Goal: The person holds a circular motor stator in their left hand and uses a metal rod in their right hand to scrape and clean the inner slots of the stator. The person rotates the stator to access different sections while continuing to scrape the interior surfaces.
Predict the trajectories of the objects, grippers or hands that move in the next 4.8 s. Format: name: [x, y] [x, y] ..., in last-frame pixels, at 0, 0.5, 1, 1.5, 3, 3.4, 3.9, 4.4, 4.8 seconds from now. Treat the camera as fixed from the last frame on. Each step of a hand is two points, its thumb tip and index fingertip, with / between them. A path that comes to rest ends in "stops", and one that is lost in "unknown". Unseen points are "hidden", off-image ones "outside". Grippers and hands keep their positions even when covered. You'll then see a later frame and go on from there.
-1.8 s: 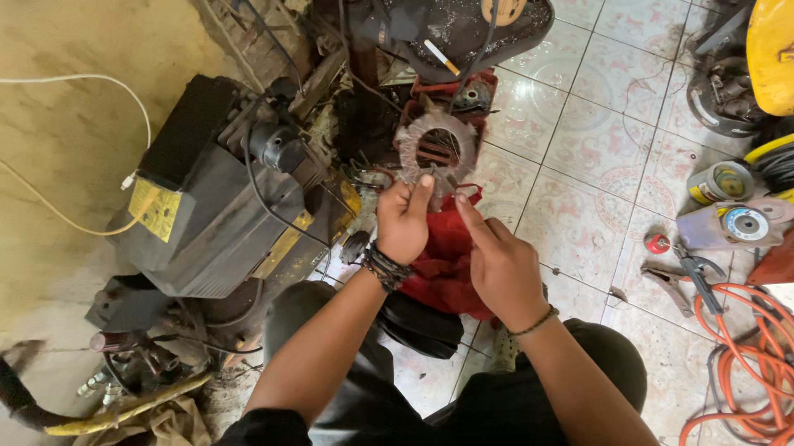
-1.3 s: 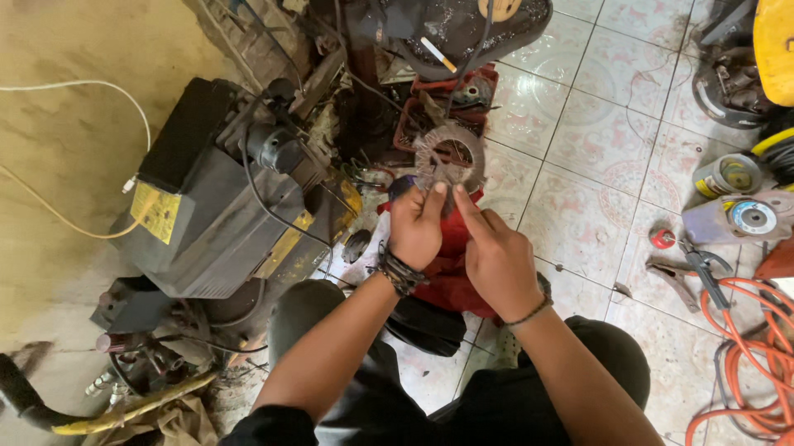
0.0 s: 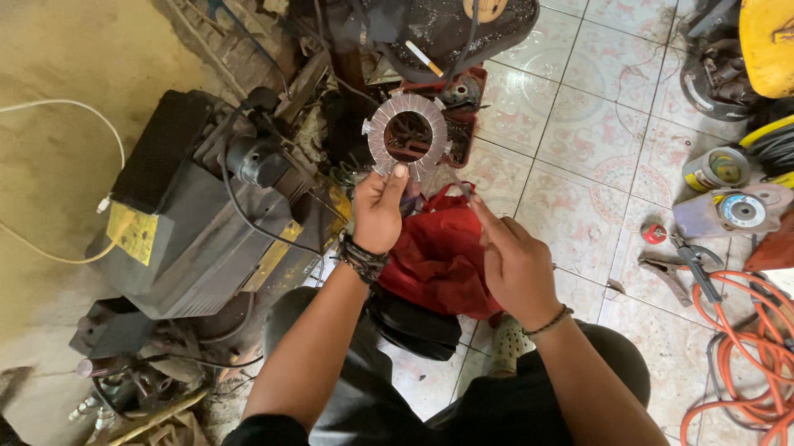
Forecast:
toothed metal ring (stator plate): [407, 135] [437, 152] [440, 149] [467, 197] [411, 170] [369, 150] [393, 155] [390, 156] [406, 160]
thin flat metal blade: [469, 193] [477, 193] [508, 190] [517, 174] [453, 189] [466, 195] [456, 195] [454, 197] [471, 193]
left hand: [394, 171]/[405, 192] [419, 188]/[430, 198] [433, 186]/[443, 206] [480, 223]/[487, 224] [433, 199]/[436, 212] [405, 179]/[409, 193] [417, 183]/[421, 197] stops
right hand: [499, 241]/[474, 201] [502, 228]/[480, 198] [510, 219]/[514, 179] [514, 205]/[536, 163] [488, 235]/[459, 196] [499, 240]/[469, 202] [491, 240]/[462, 203] [487, 238]/[458, 201] [493, 234]/[469, 199]

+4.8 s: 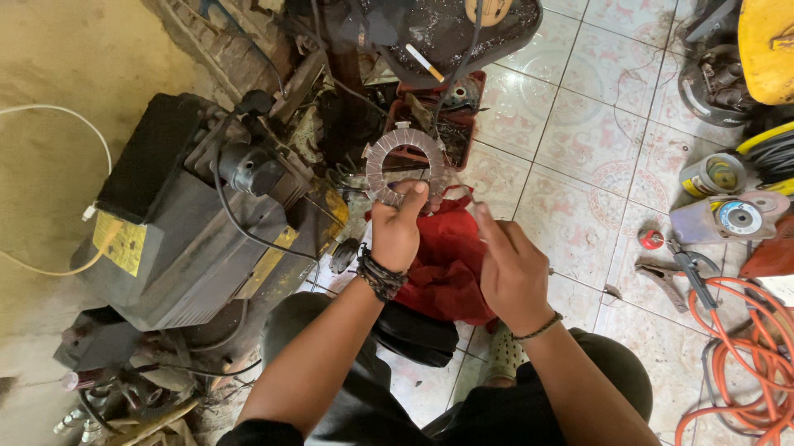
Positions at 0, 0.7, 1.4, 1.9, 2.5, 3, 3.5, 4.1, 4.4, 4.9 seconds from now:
toothed metal ring (stator plate): [406, 166] [414, 167] [418, 167] [424, 177] [422, 195] [419, 207] [407, 206] [411, 205] [410, 212] [391, 209]
thin flat metal blade: [473, 202] [480, 189] [496, 184] [501, 201] [478, 243] [468, 243] [464, 244] [459, 248] [462, 249] [489, 246]
left hand: [418, 192]/[424, 205] [430, 190]/[436, 196] [421, 196]/[425, 203] [439, 199]/[441, 204] [437, 218]/[437, 213] [435, 230]/[436, 226] [423, 229]/[424, 226] [428, 229]/[429, 229] [426, 236]/[426, 233] [410, 230]/[415, 231]
right hand: [495, 244]/[471, 209] [505, 233]/[488, 195] [512, 224]/[505, 186] [509, 233]/[496, 211] [499, 259]/[485, 240] [487, 264]/[474, 246] [490, 268]/[477, 250] [485, 271]/[471, 253] [489, 272]/[474, 255] [506, 266]/[494, 255]

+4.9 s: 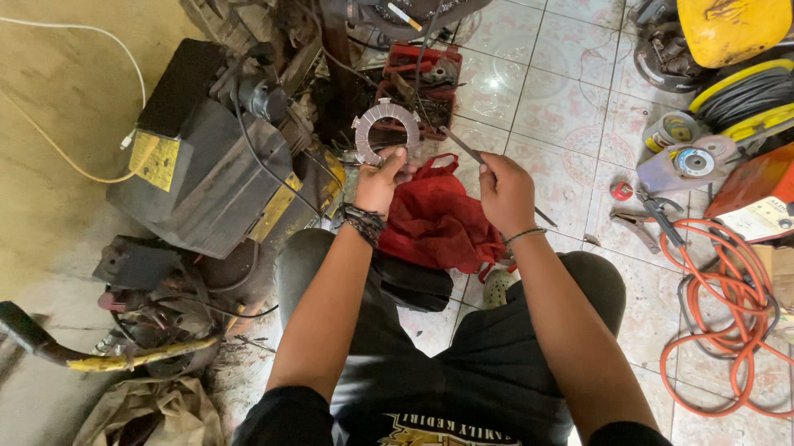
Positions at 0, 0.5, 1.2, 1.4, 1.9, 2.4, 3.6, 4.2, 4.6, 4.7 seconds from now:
toothed metal ring (stator plate): [387, 134] [392, 136] [389, 136] [380, 132] [381, 134] [386, 134] [377, 119] [383, 115] [387, 123] [398, 127]
thin flat metal blade: [471, 152] [438, 150] [425, 152] [426, 156] [424, 155] [422, 153] [429, 141] [430, 136] stops
left hand: [405, 151]/[409, 155] [409, 151]/[414, 154] [409, 149]/[411, 152] [400, 146]/[405, 155] [394, 157]/[398, 162] [405, 149]/[407, 152] [394, 146]/[398, 153] [405, 130]/[411, 139] [412, 142]/[418, 152] [414, 142]/[420, 153]
right hand: [487, 167]/[476, 160] [463, 184]/[446, 151] [456, 192]/[431, 157] [457, 192]/[430, 159] [459, 191]/[429, 160] [456, 189]/[426, 158] [463, 182]/[434, 147] [466, 177]/[436, 143] [460, 175]/[429, 141] [459, 171]/[428, 138]

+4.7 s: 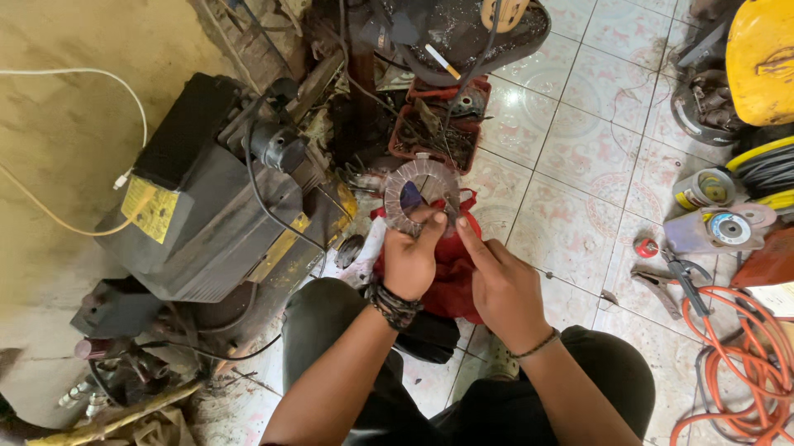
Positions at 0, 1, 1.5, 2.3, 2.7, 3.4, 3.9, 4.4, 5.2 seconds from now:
toothed metal ring (stator plate): [422, 197] [407, 195] [382, 185] [410, 192] [404, 192] [401, 181] [469, 237] [499, 210] [443, 165]
thin flat metal blade: [454, 213] [452, 221] [449, 224] [452, 220] [452, 221] [495, 221] [517, 233] [540, 225] [498, 218]
left hand: [438, 216]/[443, 228] [427, 214]/[433, 230] [402, 214]/[406, 226] [431, 211]/[433, 221] [422, 218]/[423, 228] [414, 207]/[413, 210] [468, 259]/[468, 263] [480, 247]/[475, 263] [433, 206]/[438, 228]
right hand: [487, 260]/[457, 222] [482, 265]/[455, 229] [491, 270]/[458, 233] [485, 264]/[453, 225] [486, 265]/[453, 228] [506, 252]/[499, 210] [497, 237]/[485, 241] [524, 225]/[508, 226] [507, 251]/[504, 210]

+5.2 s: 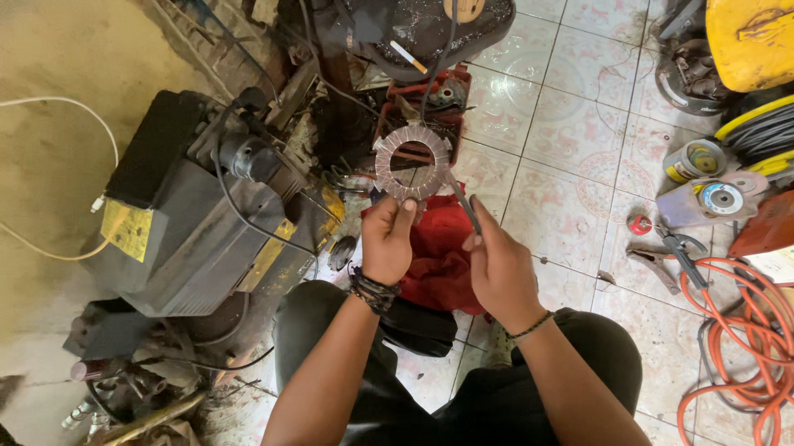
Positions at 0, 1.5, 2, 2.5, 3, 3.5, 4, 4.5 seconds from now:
toothed metal ring (stator plate): [412, 162] [430, 166] [471, 195] [434, 177] [424, 173] [433, 179] [414, 173] [434, 183]
thin flat metal blade: [469, 211] [476, 211] [517, 206] [462, 220] [450, 224] stops
left hand: [406, 203]/[413, 225] [423, 205]/[430, 226] [442, 224]/[447, 240] [414, 205]/[428, 226] [405, 206]/[417, 222] [409, 210]/[420, 232] [394, 206]/[407, 227] [410, 212]/[420, 234]
right hand: [481, 243]/[475, 201] [473, 239]/[482, 192] [506, 206]/[484, 211] [477, 225]/[457, 258] [460, 220]/[454, 266] [456, 230]/[451, 263] stops

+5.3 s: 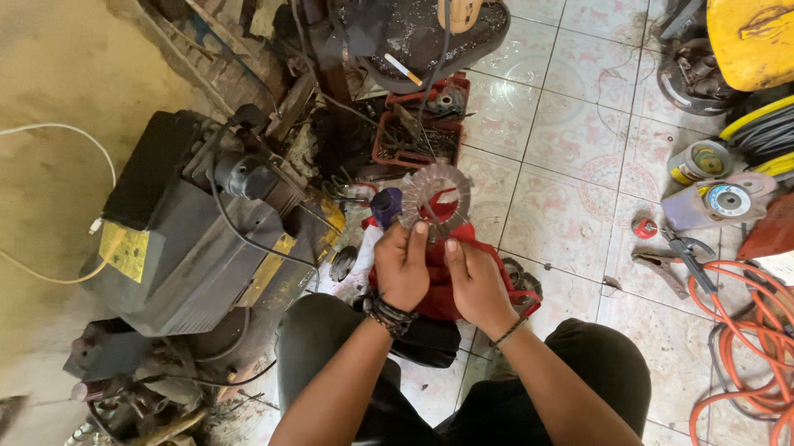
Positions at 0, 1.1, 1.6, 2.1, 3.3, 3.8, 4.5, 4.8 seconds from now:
toothed metal ring (stator plate): [435, 199] [401, 183] [406, 182] [423, 191] [373, 174] [394, 180] [412, 186] [405, 180]
left hand: [413, 226]/[420, 247] [381, 214]/[397, 236] [390, 215]/[405, 232] [404, 221]/[415, 240] [361, 207]/[379, 226] [374, 210]/[393, 230] [398, 215]/[407, 234] [392, 209]/[408, 233]

